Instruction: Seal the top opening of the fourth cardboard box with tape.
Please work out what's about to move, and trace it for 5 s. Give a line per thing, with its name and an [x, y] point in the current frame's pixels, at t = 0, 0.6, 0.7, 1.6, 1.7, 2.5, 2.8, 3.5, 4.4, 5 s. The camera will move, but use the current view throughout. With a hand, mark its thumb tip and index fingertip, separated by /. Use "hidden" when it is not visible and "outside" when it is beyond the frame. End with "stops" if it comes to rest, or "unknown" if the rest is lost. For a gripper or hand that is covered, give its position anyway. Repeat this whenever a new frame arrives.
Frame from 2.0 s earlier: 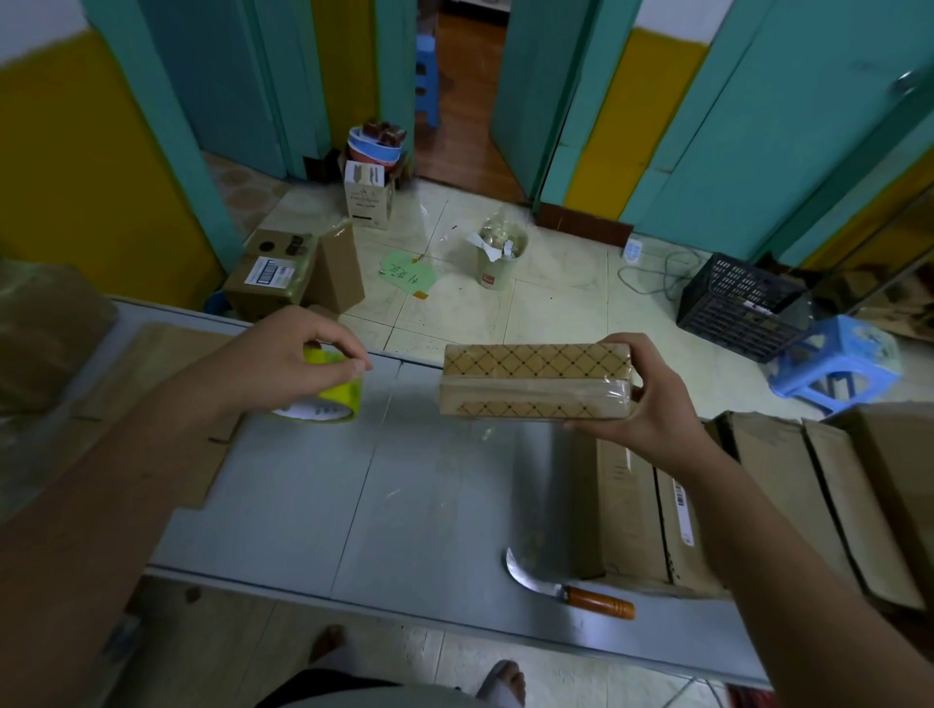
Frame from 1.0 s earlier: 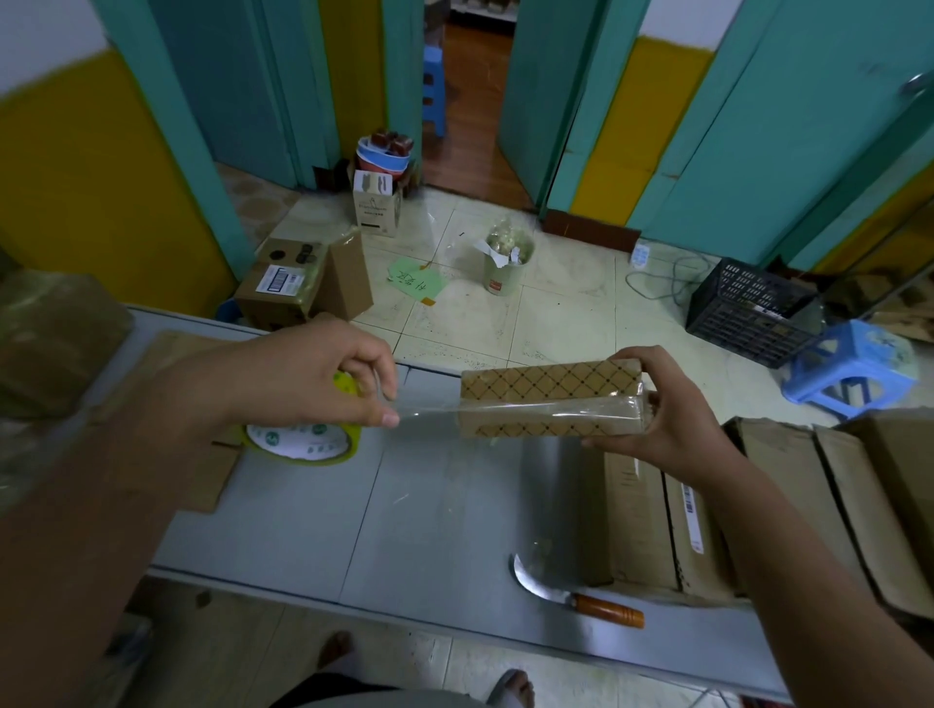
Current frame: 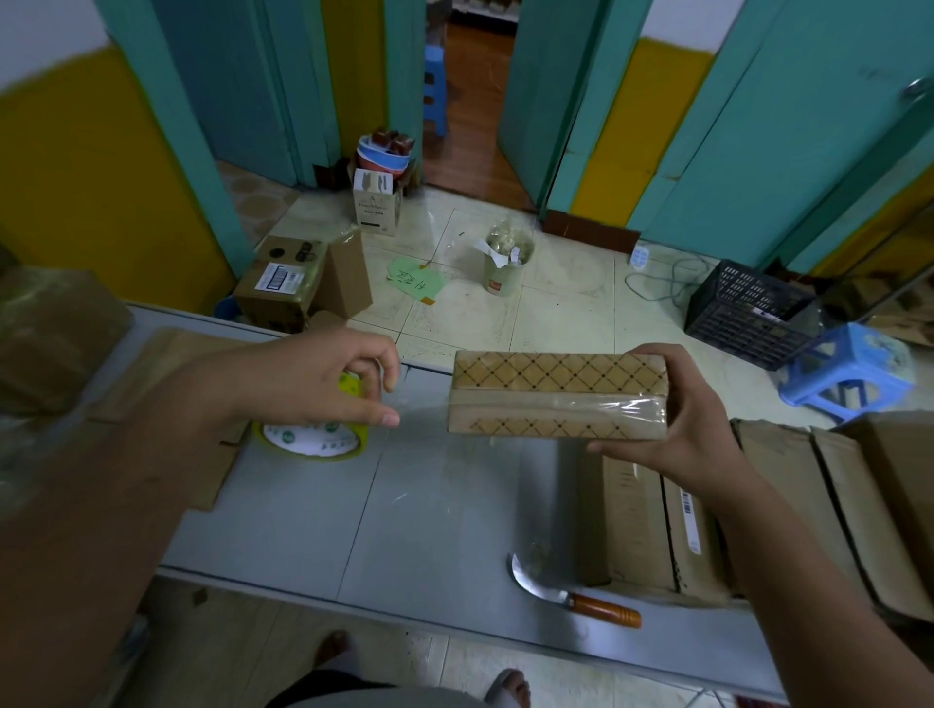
small diamond-patterned cardboard box: [559, 394] [563, 428] [566, 434] [558, 451] [547, 457] [453, 402] [469, 444] [462, 473] stops
yellow-green roll of clear tape: [312, 423] [306, 438] [305, 441] [353, 457] [363, 462] [405, 487] [414, 509] [401, 494] [402, 518] [392, 520]
curved knife with orange handle: [572, 600] [572, 600] [572, 600] [572, 600] [572, 600] [572, 600] [572, 600] hidden [524, 546] [466, 555]
left hand: [403, 421]/[396, 393] [404, 435]/[398, 400] [402, 441]/[396, 402] [424, 444]/[440, 393] [431, 440]/[448, 377] [453, 436]/[446, 386] [455, 475]/[450, 422] [423, 509]/[448, 452] [429, 547]/[433, 455] [392, 558]/[428, 449]
right hand: [597, 447]/[625, 357] [608, 475]/[632, 380] [611, 479]/[635, 384] [606, 488]/[637, 385] [595, 486]/[623, 386] [473, 420]/[495, 398] [521, 509]/[522, 480] [544, 564]/[533, 534] [527, 557]/[541, 565] [474, 563]/[466, 568]

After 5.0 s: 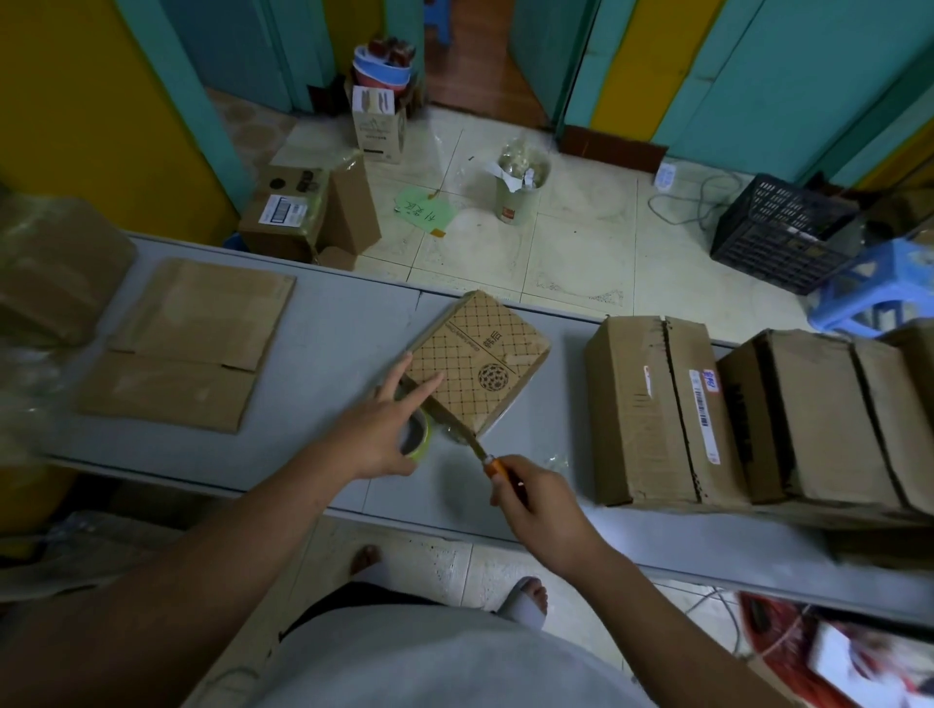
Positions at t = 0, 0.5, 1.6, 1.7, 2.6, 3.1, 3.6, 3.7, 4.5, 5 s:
yellow-green roll of clear tape: [412, 436] [410, 439] [415, 427] [412, 427] [410, 434] [408, 434] [399, 429] [398, 432] [350, 407] [350, 404]
curved knife with orange handle: [486, 461] [467, 454] [465, 459] [461, 459] [467, 482] [474, 484] [441, 492] [436, 491] [433, 478] [438, 477]
left hand: [414, 472]/[444, 368] [403, 480]/[441, 373] [409, 458]/[446, 375] [407, 456]/[447, 374] [428, 442]/[440, 375] [426, 442]/[440, 372] [419, 439]/[443, 377] stops
right hand: [494, 474]/[486, 478] [476, 459]/[483, 488] [469, 460]/[477, 489] [466, 458]/[473, 484] [468, 494]/[468, 487] [478, 501]/[474, 494] [443, 510]/[444, 502] [437, 509]/[438, 502] [436, 492]/[429, 512] [438, 490]/[433, 510]

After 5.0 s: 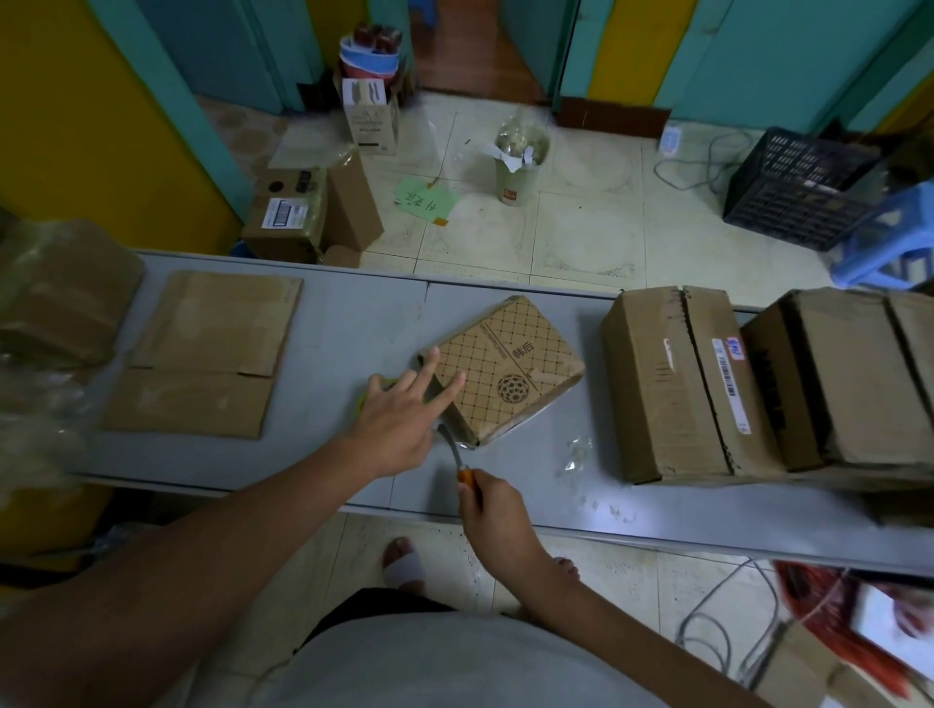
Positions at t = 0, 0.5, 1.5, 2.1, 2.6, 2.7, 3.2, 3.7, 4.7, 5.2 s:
yellow-green roll of clear tape: [366, 401] [368, 401] [371, 405] [372, 408] hidden hidden hidden [386, 395] [421, 423] [377, 438]
curved knife with orange handle: [461, 470] [466, 474] [472, 476] [468, 465] [478, 465] [481, 464] [470, 468] [471, 450] [547, 488] [549, 476]
left hand: [435, 428]/[463, 364] [435, 426]/[464, 363] [440, 428]/[465, 364] [440, 428]/[467, 364] [439, 428]/[467, 366] [438, 427]/[466, 364] [440, 433]/[469, 366] [441, 425]/[469, 365] [435, 421]/[463, 361] [408, 456]/[404, 393]
right hand: [462, 480]/[459, 500] [466, 484]/[464, 507] [471, 482]/[470, 512] [474, 475]/[476, 512] [483, 468]/[485, 505] [486, 469]/[484, 503] [472, 469]/[472, 508] [477, 454]/[473, 471] [567, 509]/[554, 492] [567, 482]/[557, 449]

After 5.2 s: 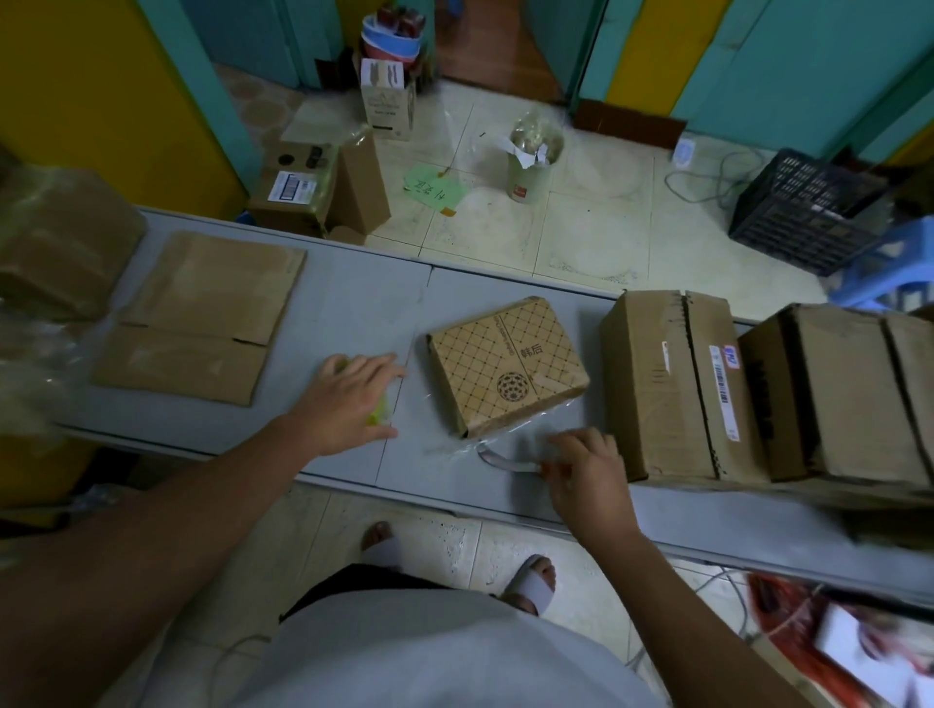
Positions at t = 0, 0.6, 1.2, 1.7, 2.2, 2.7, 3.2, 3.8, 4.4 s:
yellow-green roll of clear tape: [371, 410] [335, 393] [335, 393] [335, 393] [335, 393] [335, 393] [340, 396] [370, 336] [367, 348]
left hand: [398, 436]/[400, 373] [420, 428]/[416, 375] [460, 447]/[460, 443] [449, 439]/[454, 437] [449, 421]/[442, 420] [434, 403]/[435, 381] [356, 446]/[354, 424] [394, 375]/[395, 355] [406, 346]/[341, 373]
right hand: [554, 475]/[547, 442] [451, 439]/[457, 370] [471, 416]/[469, 369] [474, 411]/[469, 370] [473, 417]/[471, 370] [481, 413]/[468, 372] [460, 427]/[463, 368] [421, 350]/[421, 335] [491, 316]/[480, 319]

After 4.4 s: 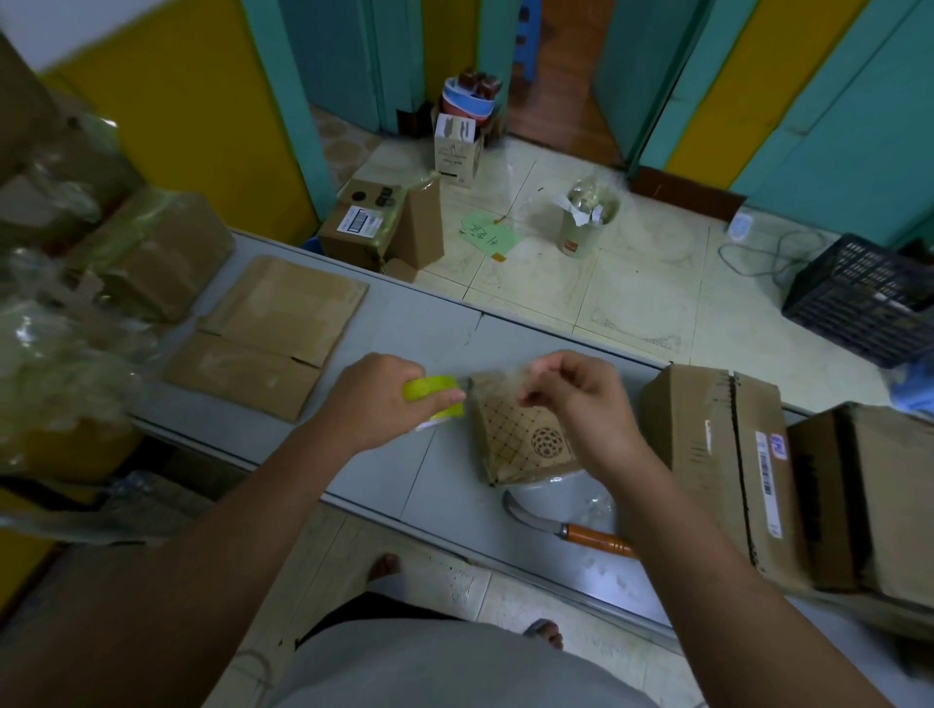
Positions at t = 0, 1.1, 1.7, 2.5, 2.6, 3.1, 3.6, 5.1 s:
small diamond-patterned cardboard box: [528, 428] [528, 428] [528, 428] [559, 413] [559, 400] [496, 310] [503, 301] [489, 301]
yellow-green roll of clear tape: [433, 400] [490, 424] [537, 434] [497, 418] [494, 411] [404, 343] [422, 320] [409, 311]
left hand: [455, 392]/[391, 409] [499, 428]/[457, 420] [503, 413]/[475, 420] [519, 389]/[484, 398] [515, 376]/[486, 388] [442, 326]/[415, 352] [448, 328]/[454, 334] [431, 351]/[450, 359]
right hand: [540, 375]/[529, 377] [615, 477]/[610, 477] [629, 457]/[622, 458] [608, 456]/[601, 459] [615, 438]/[609, 445] [542, 307]/[540, 308] [545, 316]/[546, 321] [535, 320]/[530, 328]

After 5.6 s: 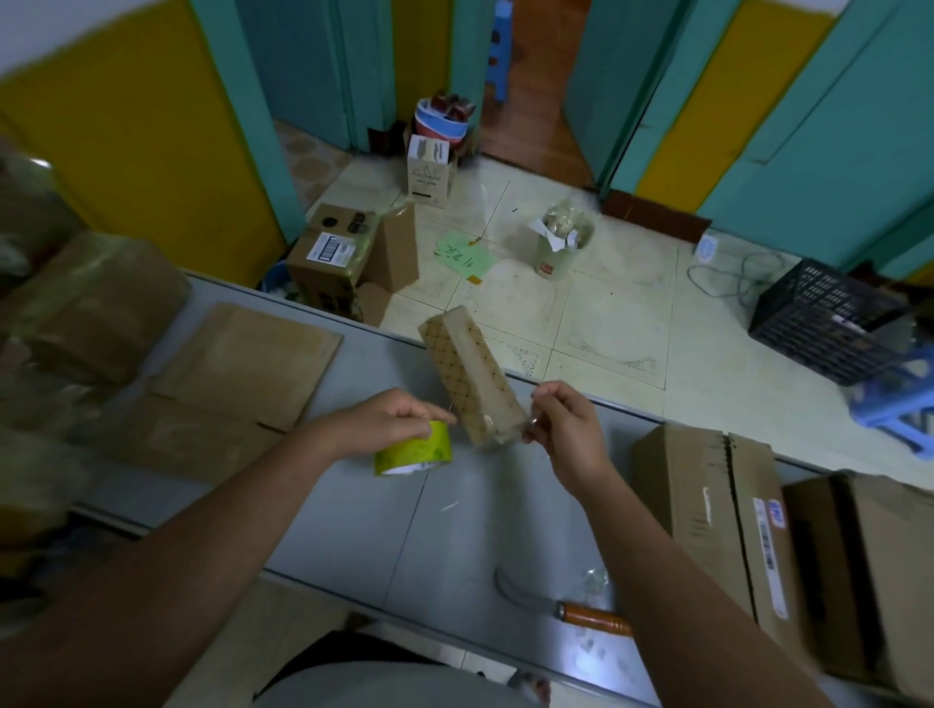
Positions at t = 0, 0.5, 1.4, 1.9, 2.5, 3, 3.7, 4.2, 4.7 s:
small diamond-patterned cardboard box: [473, 375] [486, 369] [489, 369] [489, 369] [500, 365] [519, 362] [530, 365] stops
yellow-green roll of clear tape: [413, 448] [432, 437] [461, 452] [460, 446] [473, 441] [473, 441] [460, 431] [452, 417] [453, 419]
curved knife with orange handle: [559, 610] [559, 610] [559, 610] [559, 612] [563, 562] [588, 534] [529, 445] [517, 519] [543, 546]
left hand: [431, 431]/[442, 452] [451, 414]/[477, 424] [489, 422]/[460, 433] [478, 428]/[464, 429] [501, 417]/[503, 354] [498, 423]/[527, 352] [494, 412]/[533, 356] [490, 393]/[532, 347] [488, 394]/[533, 347]
right hand: [538, 401]/[533, 404] [554, 391]/[552, 396] [542, 401]/[529, 431] [582, 644]/[582, 560] [571, 580]/[571, 562] [604, 561]/[584, 534] [536, 459]/[522, 457] [526, 528]/[524, 524] [564, 421]/[559, 404]

